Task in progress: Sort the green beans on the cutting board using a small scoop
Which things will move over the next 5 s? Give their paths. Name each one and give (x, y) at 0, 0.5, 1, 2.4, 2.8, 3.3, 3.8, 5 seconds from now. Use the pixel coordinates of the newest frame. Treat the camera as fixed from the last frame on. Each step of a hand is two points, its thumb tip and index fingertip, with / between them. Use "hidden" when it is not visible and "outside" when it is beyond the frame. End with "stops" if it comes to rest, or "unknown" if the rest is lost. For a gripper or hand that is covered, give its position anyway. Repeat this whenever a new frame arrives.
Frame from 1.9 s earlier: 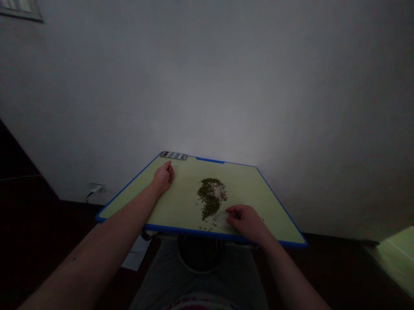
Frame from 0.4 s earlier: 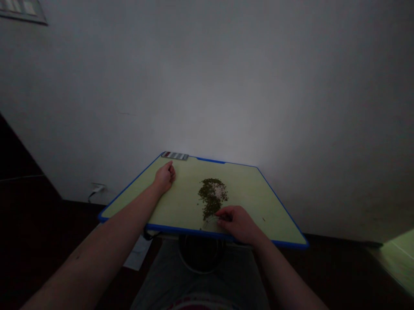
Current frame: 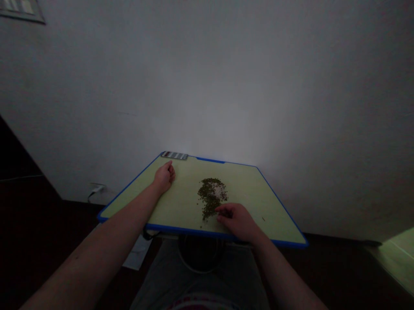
clear plastic scoop: (213, 218) (212, 221) (214, 216) (209, 219) (209, 220) (230, 209) (225, 207) (215, 217)
right hand: (219, 219)/(215, 212) (219, 221)/(214, 216) (221, 215)/(216, 209) (216, 216)/(210, 212) (218, 219)/(212, 215) (238, 210)/(233, 205) (233, 207)/(229, 202) (224, 216)/(219, 210)

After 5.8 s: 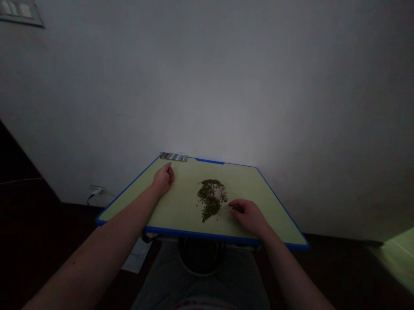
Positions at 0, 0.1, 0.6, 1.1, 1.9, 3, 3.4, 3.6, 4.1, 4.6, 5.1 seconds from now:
clear plastic scoop: (224, 212) (221, 215) (219, 227) (216, 222) (235, 211) (239, 211) (232, 210) (239, 204) (228, 212) (240, 199) (234, 202)
right hand: (232, 211)/(229, 207) (230, 214)/(225, 209) (228, 226)/(224, 220) (224, 231)/(217, 227) (242, 216)/(236, 214) (244, 218)/(238, 215) (239, 217)/(233, 216) (247, 210)/(241, 208) (238, 218)/(232, 217) (247, 204)/(242, 202) (244, 208)/(239, 207)

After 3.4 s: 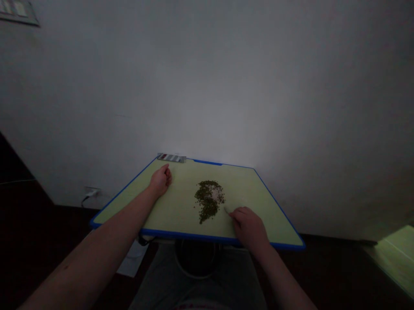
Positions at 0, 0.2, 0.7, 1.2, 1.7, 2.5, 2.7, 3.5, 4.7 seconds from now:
clear plastic scoop: (229, 212) (236, 206) (225, 214) (237, 200) (231, 204) (233, 207) (231, 207) (228, 203) (228, 208)
right hand: (236, 219)/(229, 218) (243, 211)/(238, 209) (235, 220)/(229, 219) (244, 205)/(239, 204) (240, 209)/(235, 209) (242, 212)/(237, 211) (240, 211)/(235, 211) (238, 209)/(232, 208) (234, 211)/(229, 213)

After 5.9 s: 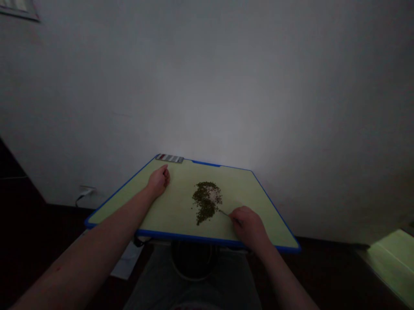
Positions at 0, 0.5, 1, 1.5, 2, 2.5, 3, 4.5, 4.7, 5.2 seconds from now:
clear plastic scoop: (225, 214) (223, 214) (225, 215) (226, 210) (232, 205) (225, 210) (227, 217) (229, 214) (224, 215) (235, 208)
right hand: (236, 219)/(230, 220) (233, 220)/(227, 221) (233, 221)/(227, 220) (233, 218)/(228, 217) (241, 212)/(234, 210) (232, 213)/(227, 212) (236, 219)/(231, 220) (235, 222)/(229, 221) (231, 221)/(224, 220) (240, 214)/(235, 212)

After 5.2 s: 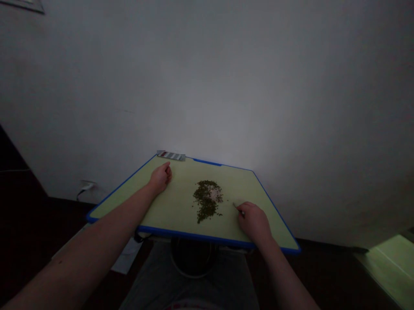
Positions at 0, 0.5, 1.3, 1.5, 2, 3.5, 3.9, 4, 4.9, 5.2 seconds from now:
clear plastic scoop: (236, 207) (231, 205) (229, 204) (227, 210) (223, 210) (226, 223) (216, 227) stops
right hand: (241, 213)/(236, 211) (237, 212)/(232, 209) (237, 210)/(231, 206) (237, 215)/(231, 213) (233, 214)/(227, 213) (236, 223)/(232, 219) (226, 228)/(221, 223) (224, 228)/(220, 223) (225, 225)/(221, 221) (223, 225)/(219, 220)

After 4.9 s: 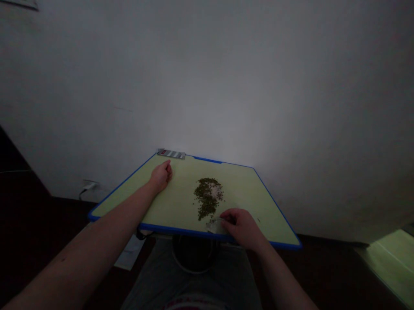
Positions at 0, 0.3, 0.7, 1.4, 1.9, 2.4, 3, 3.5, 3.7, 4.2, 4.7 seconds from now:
clear plastic scoop: (215, 224) (212, 224) (222, 215) (217, 218) (214, 217) (207, 222) (212, 213) (200, 213) (199, 217) (204, 223) (191, 209)
right hand: (225, 222)/(221, 218) (223, 221)/(219, 217) (230, 213)/(227, 210) (226, 218)/(222, 214) (221, 214)/(218, 211) (216, 221)/(211, 217) (219, 211)/(216, 208) (208, 210)/(203, 207) (209, 213)/(204, 211) (214, 221)/(209, 218) (200, 207)/(194, 204)

